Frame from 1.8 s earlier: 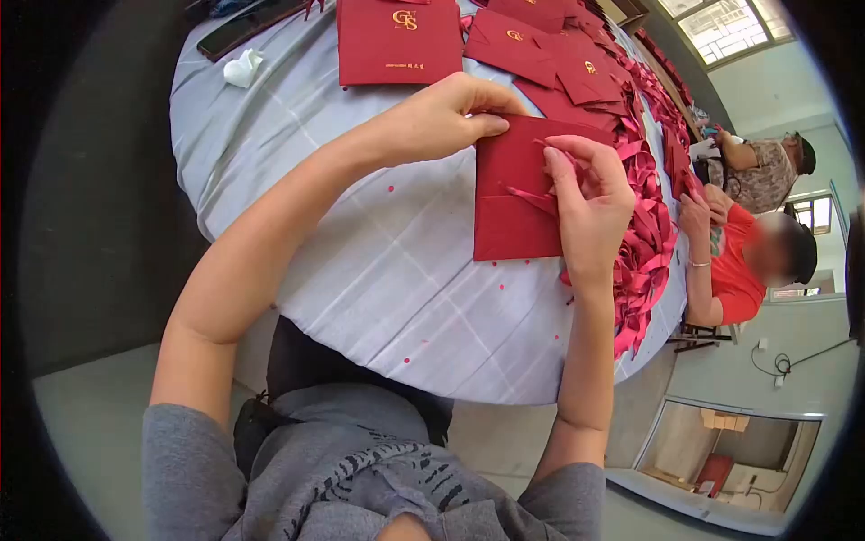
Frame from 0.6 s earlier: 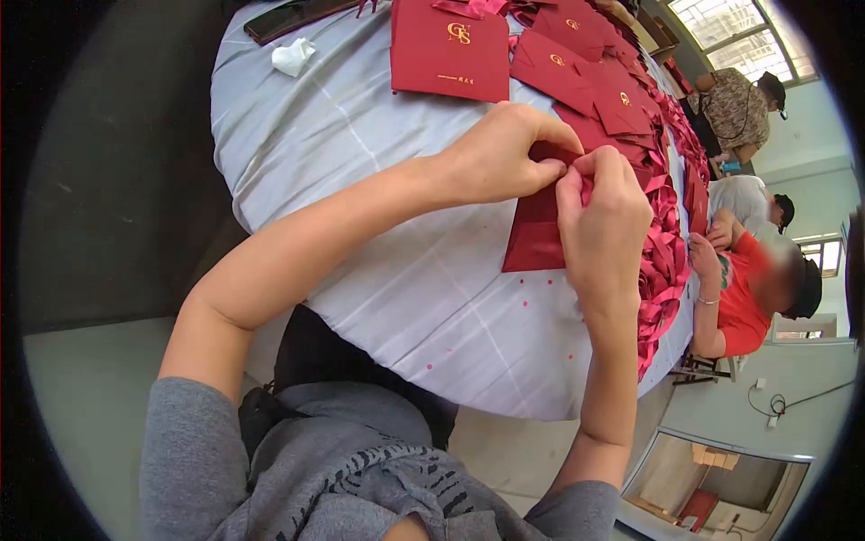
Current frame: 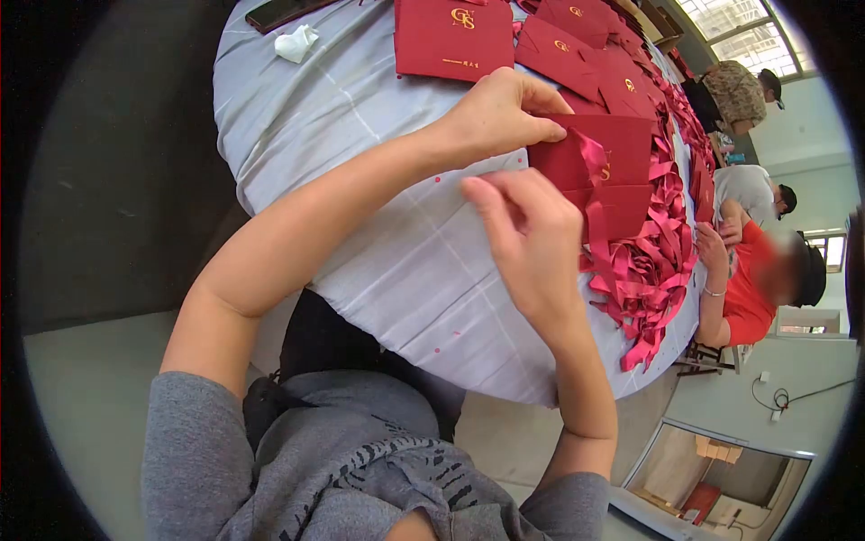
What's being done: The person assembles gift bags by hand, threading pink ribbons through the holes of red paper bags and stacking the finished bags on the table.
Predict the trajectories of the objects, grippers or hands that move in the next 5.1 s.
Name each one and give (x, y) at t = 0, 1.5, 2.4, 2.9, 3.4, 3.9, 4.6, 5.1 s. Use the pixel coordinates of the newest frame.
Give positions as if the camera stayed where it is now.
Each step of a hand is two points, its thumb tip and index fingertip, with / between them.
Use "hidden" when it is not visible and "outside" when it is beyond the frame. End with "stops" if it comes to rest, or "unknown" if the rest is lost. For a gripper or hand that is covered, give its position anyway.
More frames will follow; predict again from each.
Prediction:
red paper gift bag: (601, 176) (603, 233) (628, 268) (625, 269) (624, 261) (633, 257) (598, 245) (596, 225)
pink ribbon: (595, 169) (591, 251) (598, 266) (611, 170) (605, 233) (600, 264) (637, 281) (619, 281)
left hand: (560, 134)/(568, 124) (572, 202)/(610, 179) (577, 222)/(612, 220) (581, 255)/(602, 232) (587, 227)/(615, 208) (604, 224)/(614, 212) (628, 209)/(635, 198) (625, 186)/(635, 172)
right hand: (470, 190)/(485, 195) (622, 188)/(615, 188) (645, 157)/(624, 156) (662, 75)/(640, 73) (735, 155)/(717, 144) (587, 304)/(598, 295) (666, 361)/(676, 349) (701, 373)/(705, 328)

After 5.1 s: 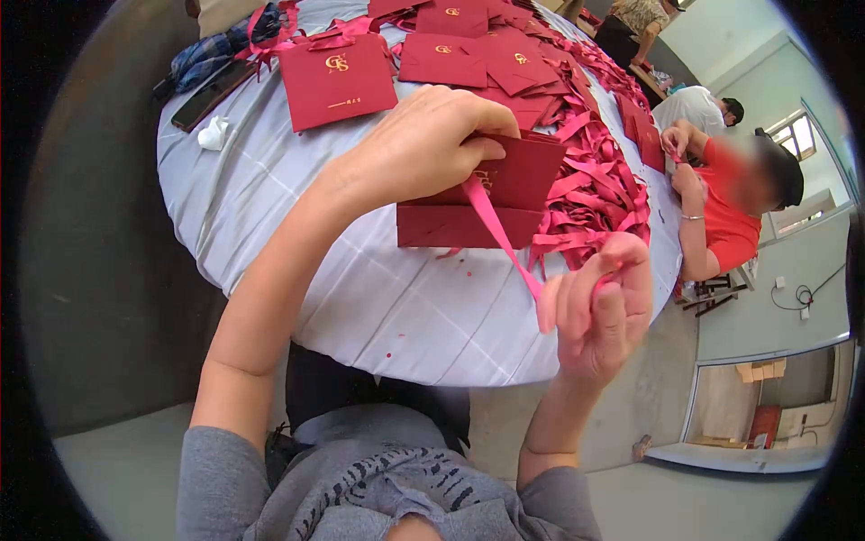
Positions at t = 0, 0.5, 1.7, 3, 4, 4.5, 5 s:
red paper gift bag: (480, 193) (481, 192) (512, 198) (539, 225) (549, 241) (555, 238) (558, 231)
pink ribbon: (500, 233) (484, 216) (512, 256) (530, 266) (546, 269) (580, 180) (585, 195)
left hand: (491, 146)/(499, 129) (487, 144)/(498, 130) (513, 176)/(534, 159) (525, 210)/(539, 201) (538, 217)/(555, 212) (537, 222)/(546, 217) (541, 235)/(551, 214)
right hand: (619, 288)/(604, 239) (536, 182)/(536, 167) (540, 179)/(549, 189) (560, 219)/(571, 199) (545, 198)/(531, 196) (658, 98)/(639, 86) (621, 169)/(602, 158)

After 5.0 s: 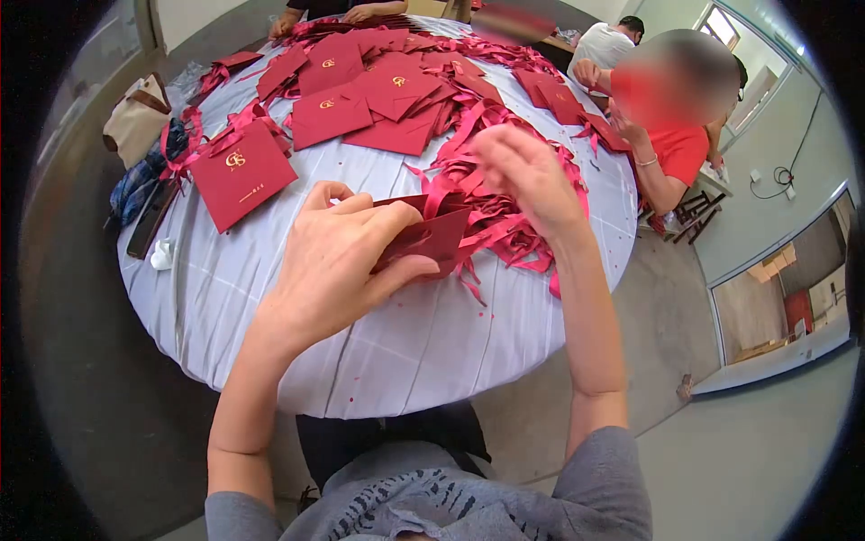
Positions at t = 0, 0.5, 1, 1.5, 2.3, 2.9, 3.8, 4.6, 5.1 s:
red paper gift bag: (426, 239) (426, 245) (424, 241) (435, 236) (437, 244) (429, 247) (393, 265) (348, 272) (356, 271)
pink ribbon: (439, 193) (424, 186) (447, 162) (415, 189) (439, 177) (455, 176) (441, 147) (346, 219) (354, 221)
left hand: (412, 249)/(411, 227) (405, 239)/(404, 229) (410, 239)/(409, 233) (418, 235)/(413, 231) (414, 243)/(443, 176) (416, 234)/(416, 212) (311, 240)/(333, 209) (260, 212)/(257, 207) (309, 189)/(326, 197)
right hand: (486, 147)/(467, 145) (454, 199)/(441, 187) (442, 178)/(462, 173) (446, 163)/(424, 183) (440, 211)/(404, 194) (431, 193)/(430, 192) (419, 158)/(419, 170) (366, 175)/(369, 193) (374, 181)/(382, 194)

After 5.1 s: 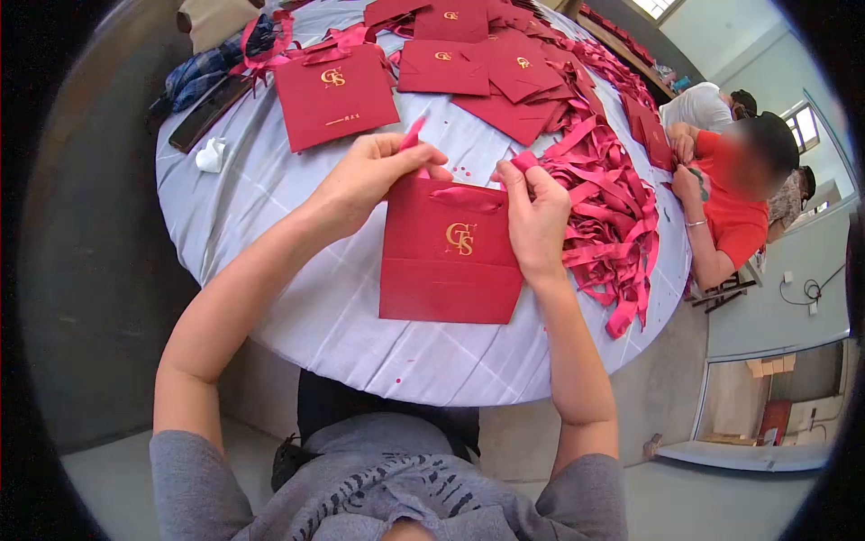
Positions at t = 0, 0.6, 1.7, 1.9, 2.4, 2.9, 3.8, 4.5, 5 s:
red paper gift bag: (453, 250) (444, 257) (410, 272) stops
pink ribbon: (466, 196) (456, 199) (401, 194) (413, 204) (415, 202) (433, 243) (434, 241) (438, 244) (389, 195)
left hand: (434, 144)/(444, 159) (437, 157)/(441, 159) (489, 348)/(509, 304) (490, 347)/(508, 303) (490, 343)/(501, 302) (493, 331)/(520, 290) (481, 338)/(492, 322) (477, 332)/(489, 320) (485, 323)/(507, 298)
right hand: (502, 164)/(502, 178) (510, 158)/(508, 169) (394, 202)/(413, 205) (405, 191)/(416, 189) (410, 177)/(421, 177) (456, 187)/(468, 186) (464, 247)/(465, 239) (466, 257)/(472, 246) (389, 210)/(403, 205)

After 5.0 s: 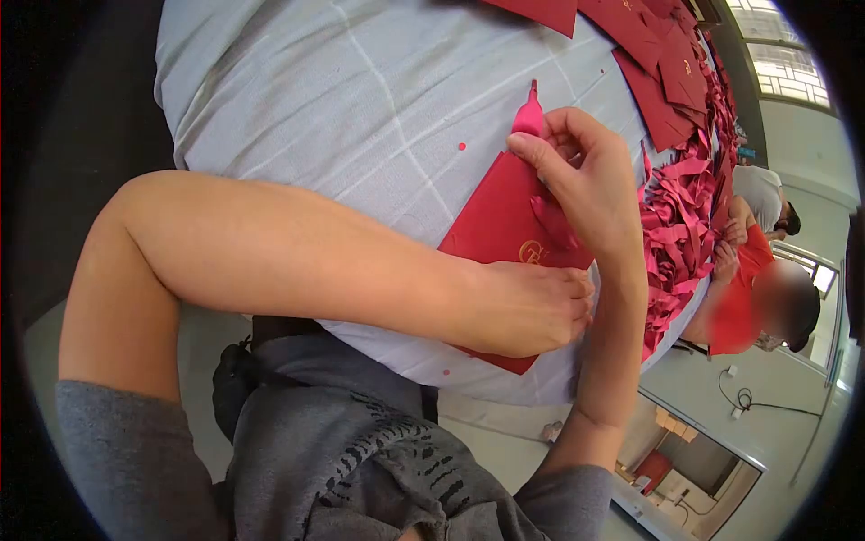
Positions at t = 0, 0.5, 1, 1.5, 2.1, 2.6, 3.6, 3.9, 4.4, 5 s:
red paper gift bag: (514, 243) (514, 243) (514, 243) (512, 291) (506, 275) (641, 322) (683, 386) (652, 347) (640, 265) (636, 307)
pink ribbon: (531, 124) (547, 141) (547, 141) (552, 137) (548, 129) (693, 184) (744, 256) (718, 248) (660, 209) (673, 197)
left hand: (549, 330)/(580, 312) (565, 334)/(593, 317) (564, 360)/(587, 338) (578, 266)/(591, 240) (581, 256)/(608, 221) (712, 310)/(764, 283) (757, 433)/(772, 369) (758, 387)/(785, 309) (678, 218)/(709, 215) (645, 256)/(713, 277)
right hand: (518, 142)/(534, 145) (588, 120)/(610, 115) unknown

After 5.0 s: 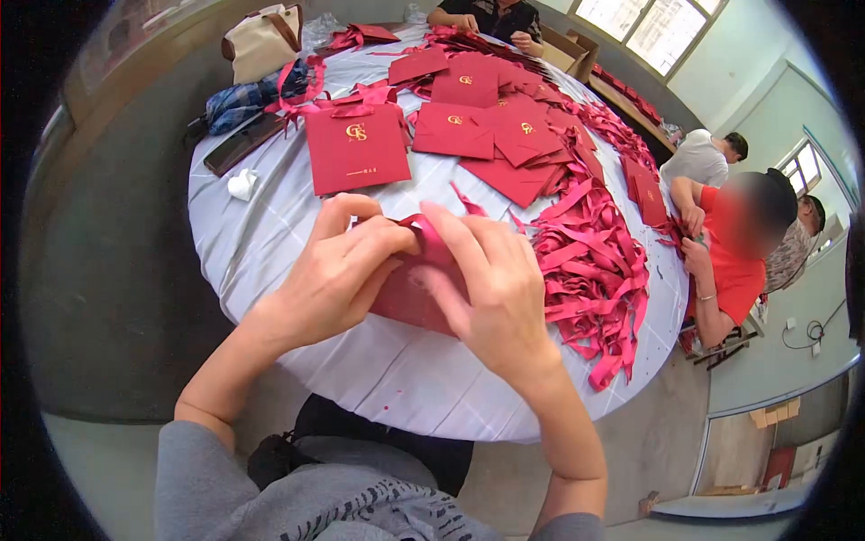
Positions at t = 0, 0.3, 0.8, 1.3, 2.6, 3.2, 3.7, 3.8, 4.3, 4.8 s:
red paper gift bag: (412, 287) (420, 289) (432, 276) (447, 243) (435, 245) (443, 245) (438, 269) (434, 263) (446, 239) (459, 234)
pink ribbon: (426, 230) (416, 232) (472, 230) (487, 198) hidden (484, 175) (432, 185) (437, 183) (429, 172) (428, 169)
pink ribbon: hidden (532, 336) (532, 336) (535, 335) (399, 288) (403, 290) (466, 248) (451, 258) (399, 285) (405, 284)
left hand: (388, 261)/(406, 244) (386, 278)/(408, 260) (381, 245)/(406, 232) (394, 220)/(425, 205) (414, 213)/(426, 193) (424, 223)/(437, 203) (438, 235)/(450, 215) (431, 231)/(449, 215) (436, 227)/(433, 210) (440, 236)/(439, 207)
right hand: (432, 273)/(438, 211) (451, 226)/(438, 217) (544, 241)/(546, 223) (536, 344)/(539, 337) (442, 225)/(446, 219) (447, 232)/(457, 238) (453, 234)/(466, 235) (459, 232)/(473, 219) (495, 316)/(519, 293) (530, 319)/(553, 305)

